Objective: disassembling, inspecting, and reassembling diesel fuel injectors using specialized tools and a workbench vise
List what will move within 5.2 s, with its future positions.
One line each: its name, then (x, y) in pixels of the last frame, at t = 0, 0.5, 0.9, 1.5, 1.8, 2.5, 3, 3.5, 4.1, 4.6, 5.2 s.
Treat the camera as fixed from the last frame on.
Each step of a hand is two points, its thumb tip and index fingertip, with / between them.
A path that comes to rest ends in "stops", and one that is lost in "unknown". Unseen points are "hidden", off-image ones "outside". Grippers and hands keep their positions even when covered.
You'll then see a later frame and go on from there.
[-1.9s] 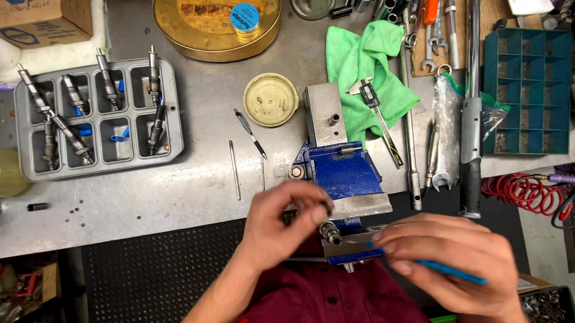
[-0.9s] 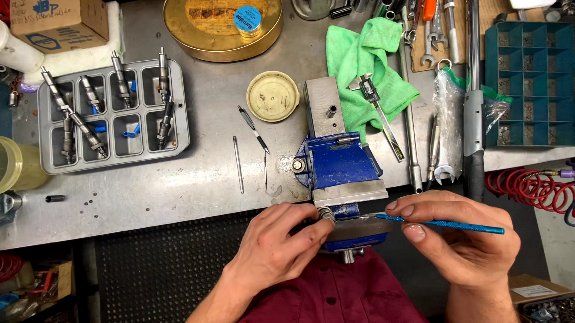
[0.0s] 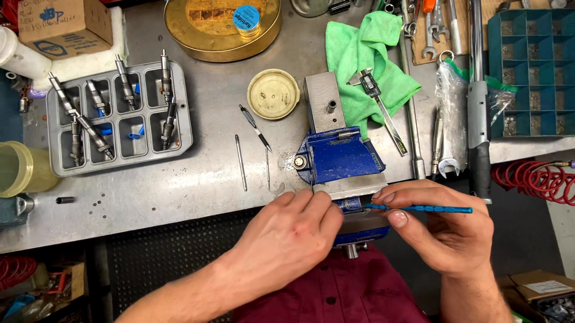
blue-handled pick: (413, 208) (422, 205) (424, 192) (380, 239) (361, 243) (356, 226) (366, 226) (367, 217) (368, 216) (365, 240) (356, 240)
small black coil spring: hidden hidden hidden (266, 199) (271, 197) (282, 202) (283, 206) stops
left hand: (320, 215)/(321, 226) (332, 217)/(326, 223) (331, 221)/(338, 215) (260, 197)/(266, 189) (266, 195)/(273, 187) (278, 200)/(288, 198) (278, 204)/(289, 200) stops
right hand: (390, 213)/(390, 201) (397, 211)/(395, 200) (402, 199)/(399, 188) (355, 237)/(341, 231) (343, 236)/(330, 224) (334, 235)/(337, 223) (338, 232)/(341, 220) (344, 226)/(343, 216) (337, 224)/(343, 215) (332, 226)/(355, 225) (325, 227)/(355, 225)

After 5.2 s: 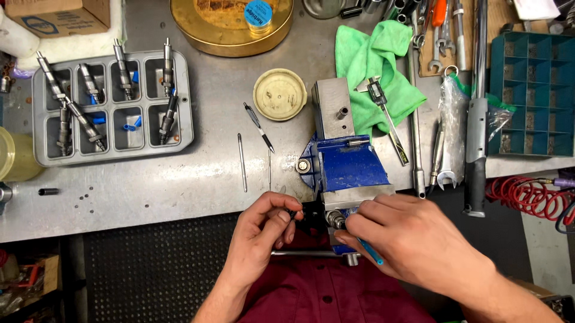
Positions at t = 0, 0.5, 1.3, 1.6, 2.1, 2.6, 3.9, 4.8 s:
blue-handled pick: (370, 251) (355, 233) (363, 243) (460, 238) (470, 217) (464, 183) (441, 233) (431, 107)
left hand: (288, 213)/(299, 210) (287, 211)/(299, 207) (314, 222)/(318, 216) (339, 231)/(343, 222) (343, 230)/(348, 213) (334, 236)/(342, 228) (351, 201)/(347, 197) (351, 230)/(349, 212)
right hand: (338, 236)/(369, 236) (340, 240)/(340, 220) (349, 251)/(352, 232) (444, 243)/(446, 225) (461, 216)/(462, 201) (473, 177)/(461, 169) (414, 249)/(420, 231) (406, 125)/(394, 99)

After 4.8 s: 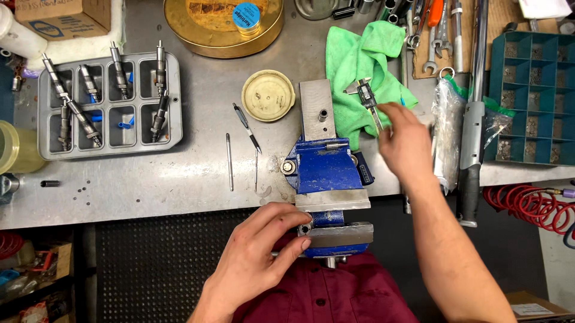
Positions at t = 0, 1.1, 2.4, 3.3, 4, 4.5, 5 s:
silver injector nozzle: (336, 145) (336, 145) (336, 145) (335, 144) (335, 143) (333, 159) (324, 206)
left hand: (307, 238)/(309, 220) (282, 237)/(287, 223) (294, 228)/(297, 217) (313, 152)/(316, 139) (327, 144)/(330, 137) (315, 166)/(316, 152) (306, 217)/(307, 205)
right hand: (389, 132)/(378, 105) (308, 231)/(320, 231) (308, 215)/(306, 213) (343, 146)/(344, 141) (335, 149)/(339, 144) (344, 165)/(340, 146) (328, 210)/(325, 192)

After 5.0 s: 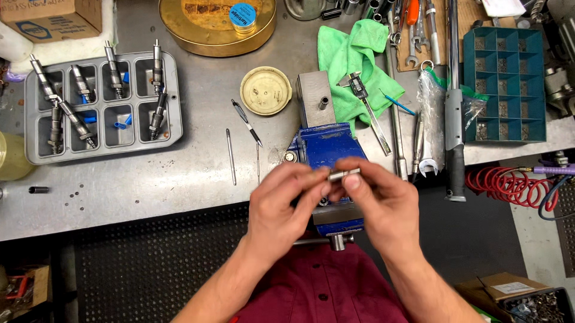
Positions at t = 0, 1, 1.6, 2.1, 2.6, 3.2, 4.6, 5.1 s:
silver injector nozzle: (343, 174) (341, 190) (334, 198) (324, 199) (314, 202) (320, 200) hidden hidden
dark cylindrical nozzle retaining nut: (323, 103) (323, 103) (323, 103) (323, 103) (323, 103) (323, 103) (330, 206) (328, 208)
left hand: (328, 185)/(331, 171) (332, 202)/(326, 186) (321, 209)/(321, 193) (320, 209)/(318, 194) (319, 208)/(313, 195) (321, 207)/(315, 197) (324, 206)/(318, 199) (328, 207)/(321, 198)
right hand: (346, 178)/(340, 165) (356, 196)/(348, 181) (348, 205)/(345, 189) (338, 207)/(334, 193) (330, 216)/(321, 191) (328, 212)/(327, 199) (330, 223)/(319, 203) (336, 220)/(327, 206)

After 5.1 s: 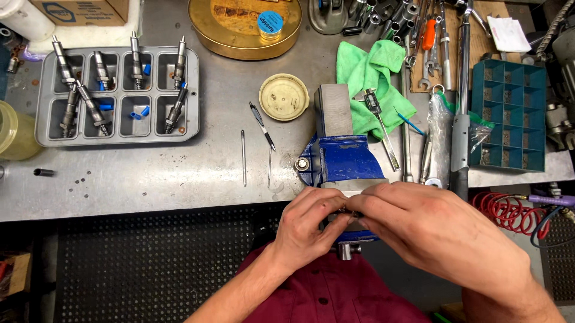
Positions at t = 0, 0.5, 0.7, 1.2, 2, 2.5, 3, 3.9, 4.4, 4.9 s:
right hand: (364, 226)/(355, 211) (367, 224)/(341, 205) (374, 224)/(341, 211) (343, 229)/(373, 212) (379, 220)/(353, 214) (346, 211)/(369, 206) (344, 212)/(378, 204) (353, 221)/(346, 194) (351, 221)/(340, 203) (351, 217)/(374, 208)

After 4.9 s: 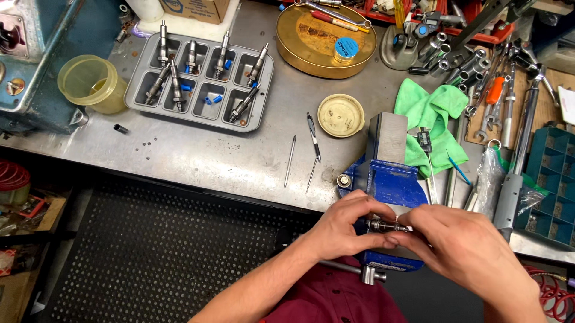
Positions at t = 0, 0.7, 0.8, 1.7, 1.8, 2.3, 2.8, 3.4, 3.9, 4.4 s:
right hand: (396, 240)/(422, 237) (401, 240)/(389, 222) (399, 239)/(398, 225) (391, 236)/(386, 214) (389, 228)/(392, 220) (393, 232)/(391, 217) (387, 231)/(394, 218) (392, 235)/(389, 218) (395, 236)/(384, 221) (389, 236)/(391, 220)

